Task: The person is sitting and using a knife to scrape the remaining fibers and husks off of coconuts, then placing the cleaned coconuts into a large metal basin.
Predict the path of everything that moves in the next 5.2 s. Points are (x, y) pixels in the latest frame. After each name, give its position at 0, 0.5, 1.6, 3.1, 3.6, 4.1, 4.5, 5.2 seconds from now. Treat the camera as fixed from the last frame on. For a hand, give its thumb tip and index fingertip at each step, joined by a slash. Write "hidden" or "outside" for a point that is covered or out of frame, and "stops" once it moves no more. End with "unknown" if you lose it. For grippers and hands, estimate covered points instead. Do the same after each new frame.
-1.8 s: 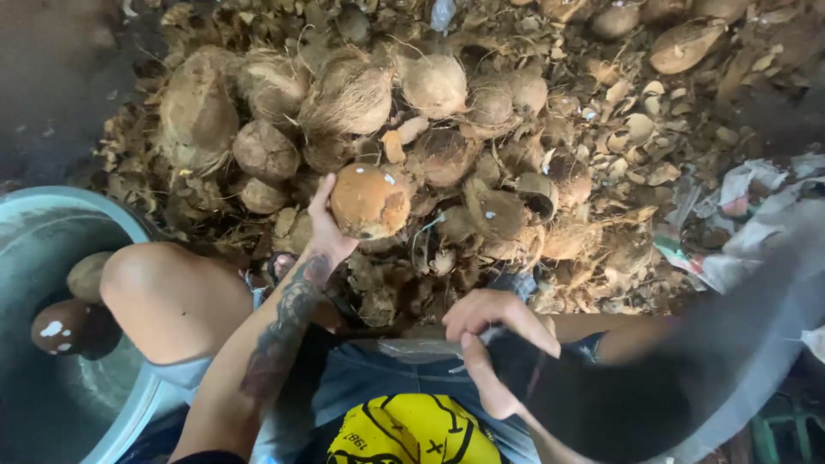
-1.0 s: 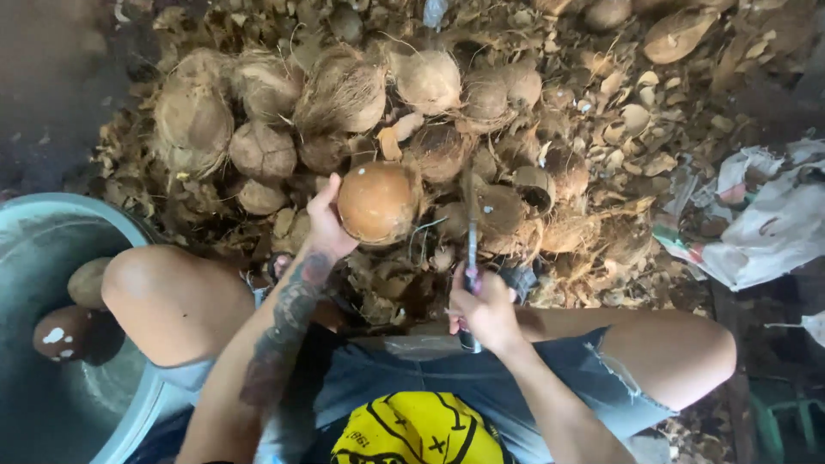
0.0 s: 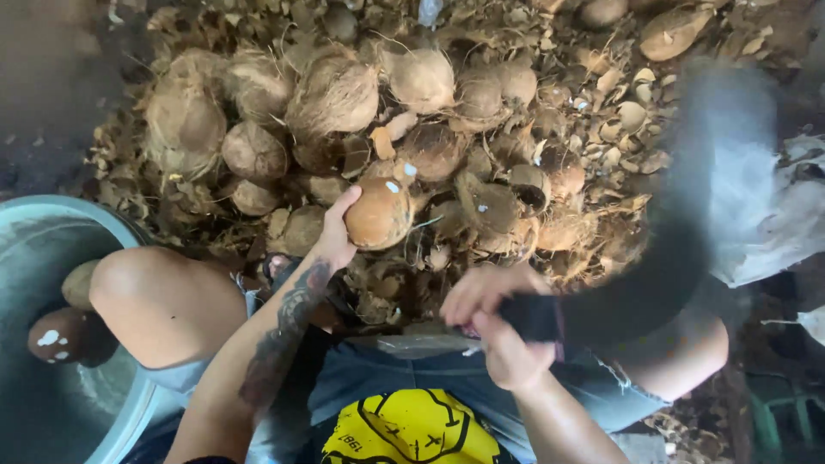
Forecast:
smooth brown coconut with white spots: (378, 213) (383, 217) (357, 206) (375, 208) (383, 212) (370, 214) stops
curved black knife: (638, 296) (468, 242) (438, 260) (587, 420) (450, 258) (441, 284) (570, 380) (425, 265)
left hand: (359, 188)/(377, 189) (362, 188)/(378, 193) (322, 168)/(355, 172) (358, 184)/(368, 189) (376, 195)/(380, 179) (359, 184)/(373, 184) (356, 186)/(371, 195) (341, 180)/(373, 183)
right hand: (477, 314)/(482, 313) (449, 304)/(445, 314) (428, 306)/(429, 324) (479, 329)/(484, 337) (426, 328)/(435, 327) (429, 310)/(438, 327) (472, 306)/(475, 317) (429, 312)/(430, 316)

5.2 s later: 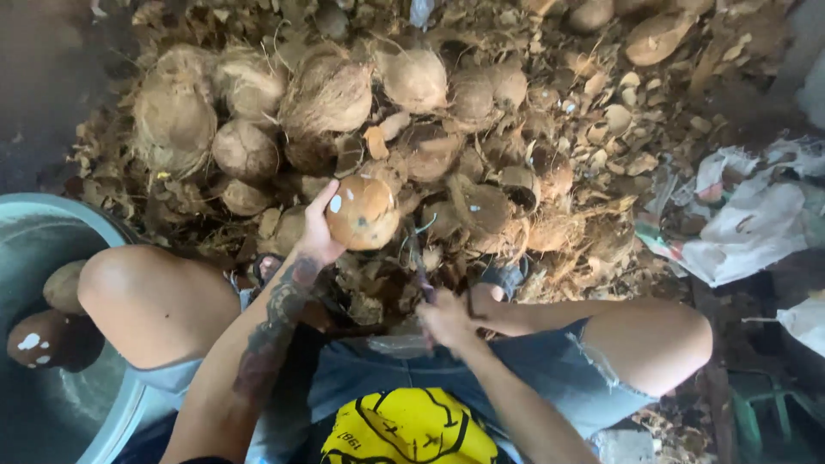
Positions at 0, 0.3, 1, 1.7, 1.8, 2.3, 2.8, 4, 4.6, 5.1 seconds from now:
smooth brown coconut with white spots: (362, 213) (362, 208) (352, 209) (359, 209) (363, 213) (362, 208) (360, 195) (356, 210) (372, 209) (368, 210)
curved black knife: (420, 264) (510, 258) (617, 370) (487, 365) (408, 259) (442, 317) (420, 261) (492, 348) (393, 259) (461, 236)
left hand: (336, 180)/(368, 183) (329, 183)/(360, 182) (321, 187)/(348, 185) (333, 181)/(352, 188) (342, 186)/(353, 188) (329, 188)/(359, 186) (304, 165)/(343, 145) (334, 184)/(349, 188) (354, 179)/(381, 177) (331, 170)/(371, 175)
right hand: (424, 311)/(425, 315) (452, 300)/(450, 314) (466, 323)/(470, 333) (419, 327)/(420, 331) (407, 318)/(410, 322) (419, 302)/(417, 319) (400, 335)/(408, 331) (430, 285)/(433, 296) (382, 343)/(390, 348) (422, 309)/(417, 312)

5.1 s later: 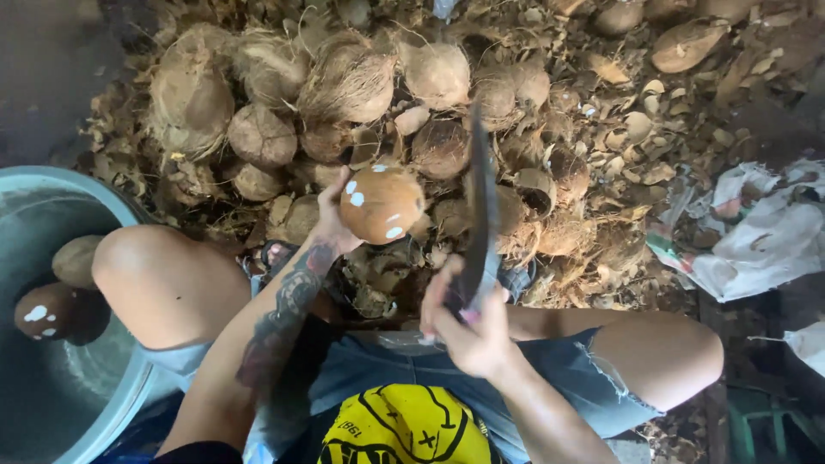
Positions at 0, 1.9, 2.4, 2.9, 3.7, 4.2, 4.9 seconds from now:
smooth brown coconut with white spots: (382, 204) (380, 216) (371, 204) (374, 230) (370, 209) (377, 215) (391, 229)
curved black knife: (480, 238) (441, 261) (432, 264) (598, 407) (409, 239) (443, 260) (398, 264)
left hand: (346, 161)/(386, 168) (360, 188)/(375, 192) (340, 176)/(370, 170) (355, 193)/(376, 194) (343, 176)/(369, 182) (358, 183)/(375, 179) (384, 205)/(394, 192)
right hand: (434, 309)/(430, 313) (435, 309)/(438, 314) (416, 297)/(419, 334) (449, 296)/(445, 310) (414, 286)/(420, 285) (438, 289)/(439, 291) (435, 301)/(429, 277)

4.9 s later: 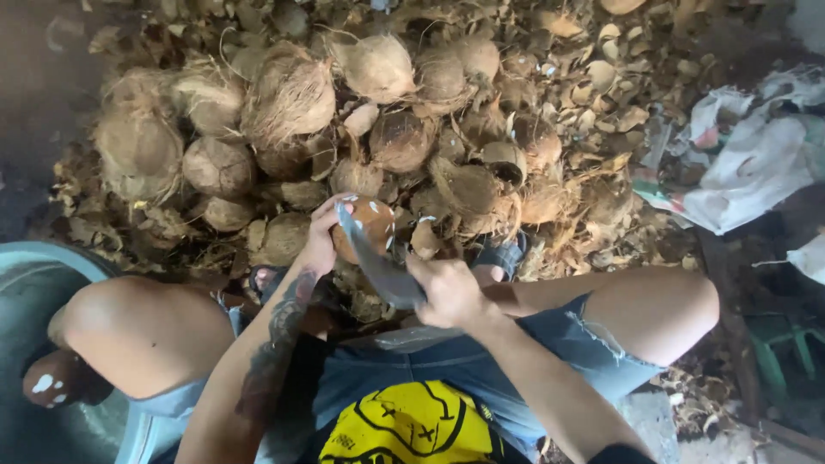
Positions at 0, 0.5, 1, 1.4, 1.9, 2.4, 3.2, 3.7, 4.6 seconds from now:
smooth brown coconut with white spots: (365, 231) (360, 220) (357, 221) (368, 227) (350, 210) (351, 214) (348, 217) (346, 212) (388, 206)
curved black knife: (378, 264) (432, 154) (457, 127) (405, 202) (390, 255) (381, 231) (378, 240) (443, 128) (445, 145)
left hand: (351, 209)/(360, 194) (314, 179)/(353, 179) (310, 189)/(346, 189) (339, 199)/(363, 198) (317, 186)/(343, 188) (324, 190)/(349, 196) (317, 194)/(341, 195) (309, 188)/(332, 188) (390, 226)/(384, 183)
right hand: (422, 294)/(412, 270) (426, 204)/(446, 195) (455, 173)/(474, 157) (417, 247)/(414, 241) (404, 277)/(397, 261) (398, 269)/(398, 265) (398, 263)/(400, 264) (429, 168)/(455, 155) (410, 175)/(396, 181)

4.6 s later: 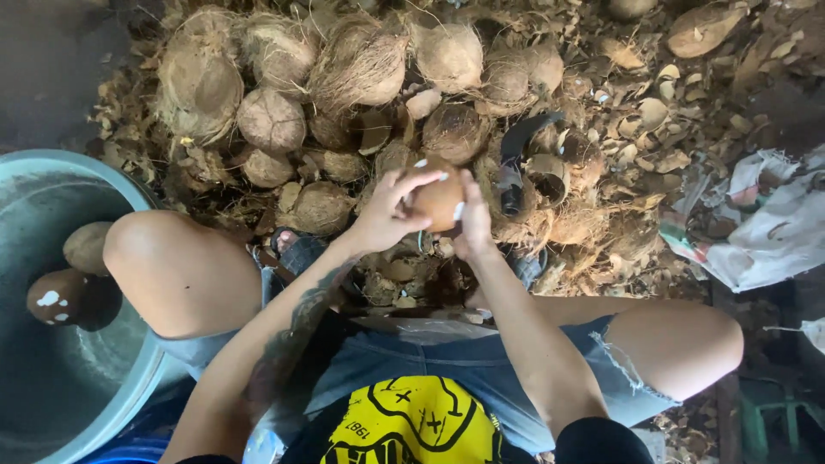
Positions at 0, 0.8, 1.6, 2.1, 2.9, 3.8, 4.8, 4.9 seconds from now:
smooth brown coconut with white spots: (434, 196) (414, 192) (435, 214) (365, 51) outside (177, 269) (142, 295) (142, 295)
left hand: (433, 216)/(436, 173) (392, 159)/(404, 165) (455, 210)/(451, 194) (190, 63)/(172, 28) outside (64, 367)/(73, 377) outside (15, 134)/(19, 144)
right hand: (464, 171)/(446, 174) (393, 202)/(393, 175) (461, 179)/(437, 180) (452, 27)/outside outside (213, 283)/(164, 273) (95, 55)/(100, 52) (187, 26)/(186, 31)

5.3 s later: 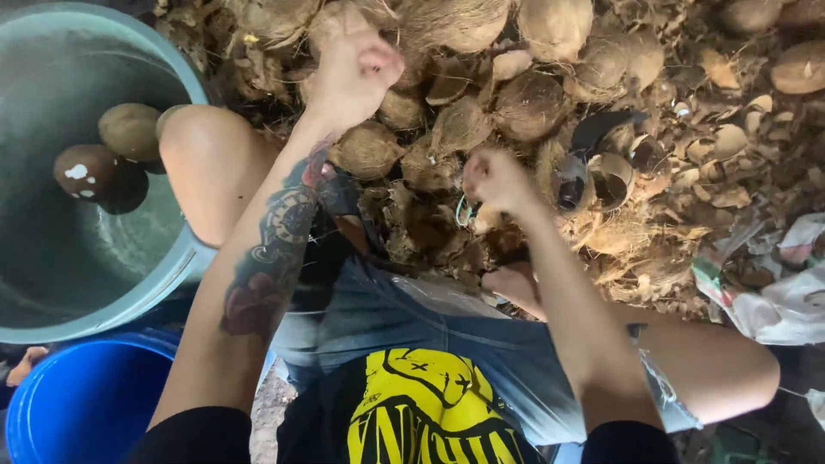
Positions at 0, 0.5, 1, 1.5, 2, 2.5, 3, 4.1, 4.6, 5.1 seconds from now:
hairy coconut with fiber tuft: (367, 150) (367, 151) (371, 150) (545, 136) (488, 192) (505, 189) (531, 189) (482, 136) (480, 155) (509, 153)
left hand: (398, 62)/(400, 64) (341, 37)/(348, 33) (361, 35)/(358, 30) (530, 184)/(512, 76) (463, 165)/(483, 145) (498, 218)/(510, 154) (480, 196)/(526, 162) (449, 131)/(469, 110) (481, 144)/(457, 131) (462, 160)/(490, 113)
right hand: (469, 179)/(460, 169) (362, 194)/(357, 131) (370, 190)/(374, 135) (568, 141)/(560, 130) (508, 189)/(522, 156) (523, 154)/(532, 178) (629, 138)/(587, 182) outside (477, 166)/(483, 169) (546, 175)/(546, 122)

